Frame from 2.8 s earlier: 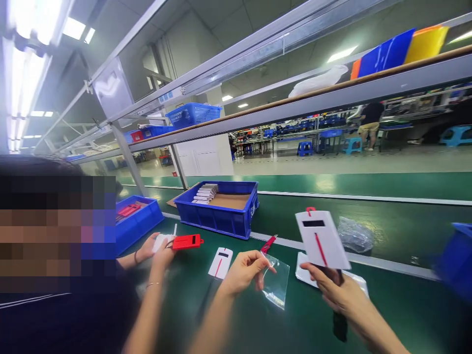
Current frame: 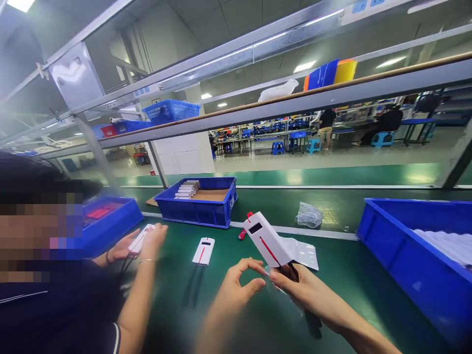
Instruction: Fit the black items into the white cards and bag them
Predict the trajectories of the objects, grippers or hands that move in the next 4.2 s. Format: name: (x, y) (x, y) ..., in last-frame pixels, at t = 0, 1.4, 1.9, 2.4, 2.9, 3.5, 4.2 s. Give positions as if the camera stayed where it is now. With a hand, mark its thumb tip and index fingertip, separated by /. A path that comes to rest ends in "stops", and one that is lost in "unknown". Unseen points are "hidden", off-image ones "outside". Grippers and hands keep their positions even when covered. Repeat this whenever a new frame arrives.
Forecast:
white card with red stripe and black item: (267, 242) (260, 253) (263, 244) (258, 247) (259, 251) (268, 246) (266, 236)
clear plastic bag: (282, 288) (261, 281) (258, 287) (264, 290) (262, 288) (259, 275) (258, 263)
left hand: (264, 276)/(264, 272) (258, 273)/(255, 275) (254, 270)/(255, 286) (254, 273)/(256, 291) (254, 272)/(251, 288) (248, 266)/(250, 279) (250, 251)/(251, 268)
right hand: (269, 267)/(270, 279) (261, 275)/(272, 289) (260, 272)/(263, 283) (257, 270)/(268, 288) (258, 273)/(266, 288) (264, 271)/(266, 281) (262, 256)/(268, 274)

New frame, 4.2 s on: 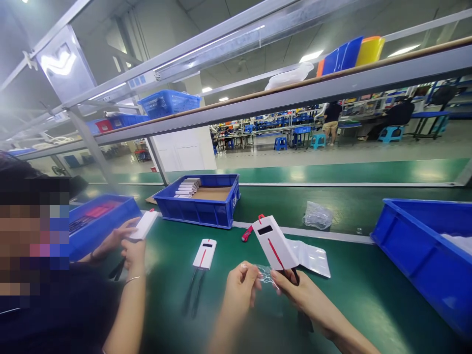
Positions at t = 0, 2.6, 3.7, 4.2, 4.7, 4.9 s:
white card with red stripe and black item: (275, 245) (280, 256) (284, 259) (281, 261) (274, 264) (276, 262)
clear plastic bag: (265, 276) (282, 299) (287, 298) (289, 306) (290, 302) (289, 299)
left hand: (256, 262)/(257, 280) (238, 267)/(241, 266) (275, 273)/(275, 280) (279, 280)/(280, 285) (275, 276)/(273, 274) (265, 267)/(266, 263)
right hand: (270, 268)/(277, 289) (283, 284)/(289, 296) (286, 280)/(291, 295) (285, 285)/(290, 292) (289, 288)/(281, 279) (290, 293)/(278, 278)

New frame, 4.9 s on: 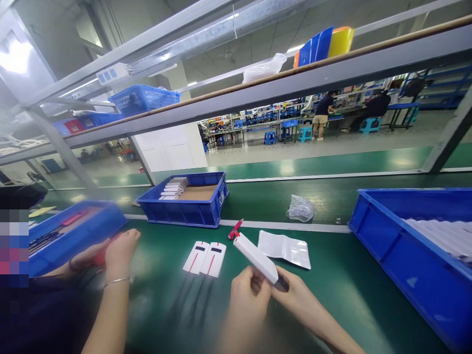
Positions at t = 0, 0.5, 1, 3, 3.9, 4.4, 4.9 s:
white card with red stripe and black item: (257, 259) (260, 258) (266, 260) hidden (269, 266) (267, 267) (308, 263)
clear plastic bag: (267, 295) (263, 287) (265, 298) (249, 296) hidden hidden hidden
left hand: (245, 266)/(246, 261) (256, 271)/(260, 273) (257, 298)/(256, 297) (246, 290)/(244, 294) (257, 299)/(259, 285) (260, 303)/(274, 312) (280, 302)/(298, 315)
right hand: (269, 289)/(259, 275) (265, 292)/(267, 296) (274, 304)/(279, 307) unknown

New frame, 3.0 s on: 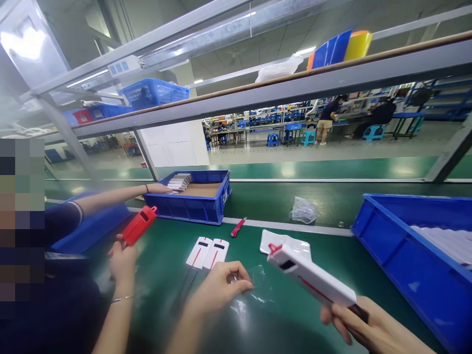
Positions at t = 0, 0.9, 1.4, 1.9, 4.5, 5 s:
white card with red stripe and black item: hidden (275, 263) (272, 263) (313, 262) (319, 293) (285, 268)
clear plastic bag: (254, 290) hidden hidden hidden hidden (282, 306)
left hand: (252, 285)/(250, 289) (263, 293)/(266, 280) (268, 297)/(281, 306) (286, 297)/(305, 310) (294, 298)/(285, 276) (287, 310)/(274, 294)

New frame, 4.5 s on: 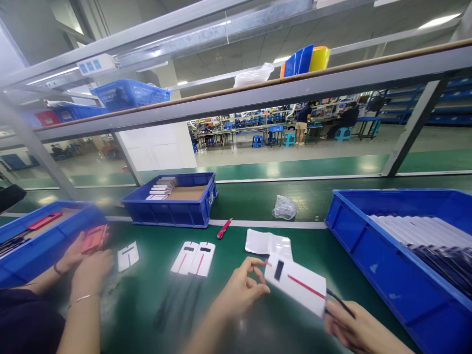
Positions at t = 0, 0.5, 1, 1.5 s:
white card with red stripe and black item: (296, 284) (265, 264) (307, 280) (298, 264)
clear plastic bag: hidden (263, 301) (253, 298) (263, 303)
left hand: (273, 291)/(267, 272) (267, 305)/(255, 291) (255, 306)/(248, 308) (265, 307)/(258, 317)
right hand: (314, 299)/(323, 334) (269, 302)/(276, 312) (325, 299)/(326, 327) (294, 308)/(293, 309)

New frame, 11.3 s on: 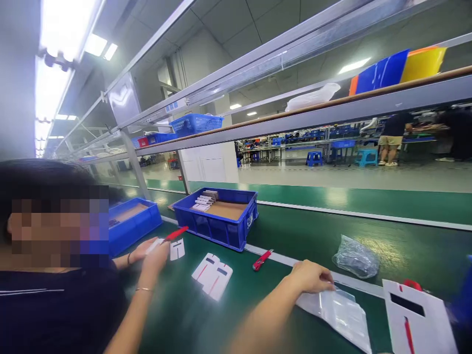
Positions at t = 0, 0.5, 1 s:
left hand: (347, 288)/(344, 287) (334, 284)/(338, 288) (332, 283)/(333, 286)

